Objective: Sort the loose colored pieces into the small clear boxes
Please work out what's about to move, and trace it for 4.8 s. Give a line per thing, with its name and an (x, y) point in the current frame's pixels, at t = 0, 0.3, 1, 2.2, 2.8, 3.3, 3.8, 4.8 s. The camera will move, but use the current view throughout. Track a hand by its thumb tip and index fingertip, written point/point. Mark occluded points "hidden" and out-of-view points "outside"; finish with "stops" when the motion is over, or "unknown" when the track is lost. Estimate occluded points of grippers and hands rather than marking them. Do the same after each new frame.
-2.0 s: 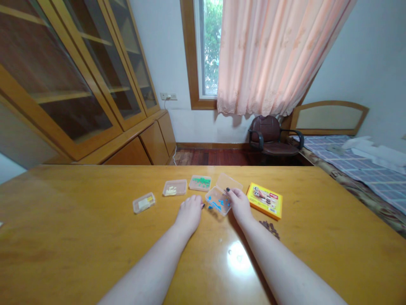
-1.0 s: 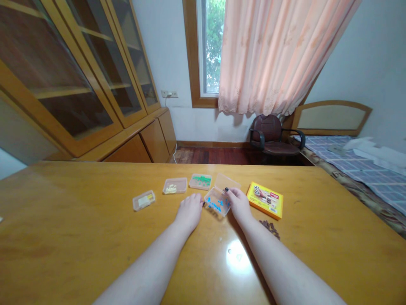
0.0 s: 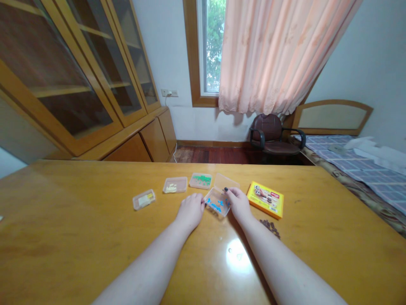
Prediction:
left hand: (203, 203)/(202, 204) (203, 204)/(202, 204) (202, 203)/(200, 202) (201, 202)/(201, 204) (201, 201)/(201, 201) (193, 191)/(196, 189) (206, 200)/(207, 195) (218, 220)/(215, 202)

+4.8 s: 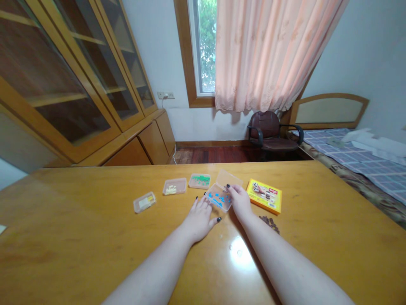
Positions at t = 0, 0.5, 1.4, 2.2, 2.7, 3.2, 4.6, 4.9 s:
clear hinged plastic box for blue pieces: (221, 194) (223, 194) (221, 194) (222, 193) (222, 193) (221, 194) (217, 203) (219, 200)
left hand: (218, 219)/(215, 201) (201, 202)/(207, 198) (205, 202)/(207, 203) (202, 199)/(203, 198) (205, 226)/(198, 203) (213, 206)/(214, 199) (207, 199)/(207, 199) (209, 200)/(213, 194)
right hand: (227, 186)/(227, 190) (228, 186)/(227, 190) (227, 186)/(226, 191) (228, 186)/(226, 190) (228, 185)/(226, 190) (227, 186)/(226, 190) (221, 191)/(220, 195) (224, 190)/(222, 193)

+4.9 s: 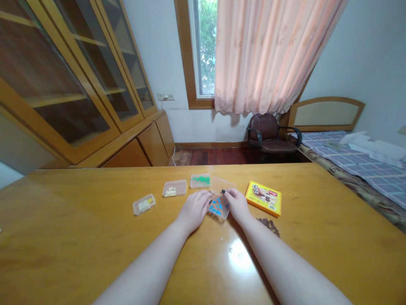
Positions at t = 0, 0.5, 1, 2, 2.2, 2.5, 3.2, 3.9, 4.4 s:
clear hinged plastic box for blue pieces: (219, 202) (226, 192) stops
bunch of small blue pieces: hidden hidden hidden (209, 209) (206, 210) (202, 213) (203, 206) (201, 211) (201, 211)
left hand: (209, 202)/(213, 196) (221, 224)/(210, 204) (217, 220)/(215, 202) (207, 210)/(213, 209) (205, 208)/(208, 209) (201, 206)/(202, 209) (207, 208)/(206, 197) (205, 211)/(197, 198) (212, 215)/(215, 202)
right hand: (224, 192)/(222, 195) (233, 186)/(230, 189) stops

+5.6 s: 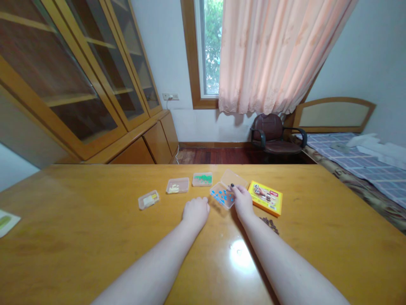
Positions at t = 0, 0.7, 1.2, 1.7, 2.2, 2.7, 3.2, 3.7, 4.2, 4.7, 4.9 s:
clear hinged plastic box for blue pieces: (226, 192) (222, 196) (221, 200) (223, 194) (222, 194) (219, 201) (221, 196) (220, 196) (219, 198) stops
left hand: (205, 203)/(204, 206) (199, 193)/(199, 201) (209, 198)/(207, 194) (205, 209)/(199, 208) (202, 204)/(200, 208) (205, 198)/(204, 201) (202, 212)/(192, 218) (200, 213)/(191, 214) (204, 210)/(198, 208) (202, 204)/(194, 207) (201, 205)/(194, 207)
right hand: (232, 186)/(229, 189) (228, 187)/(227, 192) (225, 190)/(224, 195) (230, 187)/(228, 191) (230, 187)/(228, 191) (224, 191)/(224, 195) stops

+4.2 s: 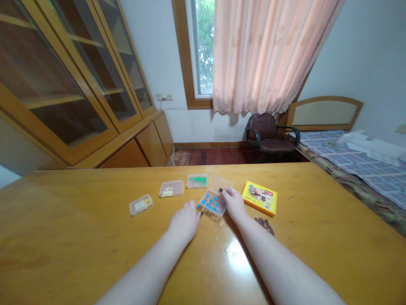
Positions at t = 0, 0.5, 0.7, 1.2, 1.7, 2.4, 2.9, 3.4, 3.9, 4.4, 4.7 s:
left hand: (199, 213)/(193, 211) (197, 207)/(189, 210) (196, 208)/(189, 211) (198, 209)/(190, 210) (197, 207)/(190, 210) (197, 206)/(191, 210) (197, 205)/(191, 210) (197, 205)/(191, 210) (197, 205)/(191, 210) (197, 205)/(191, 210) (193, 205)/(190, 210)

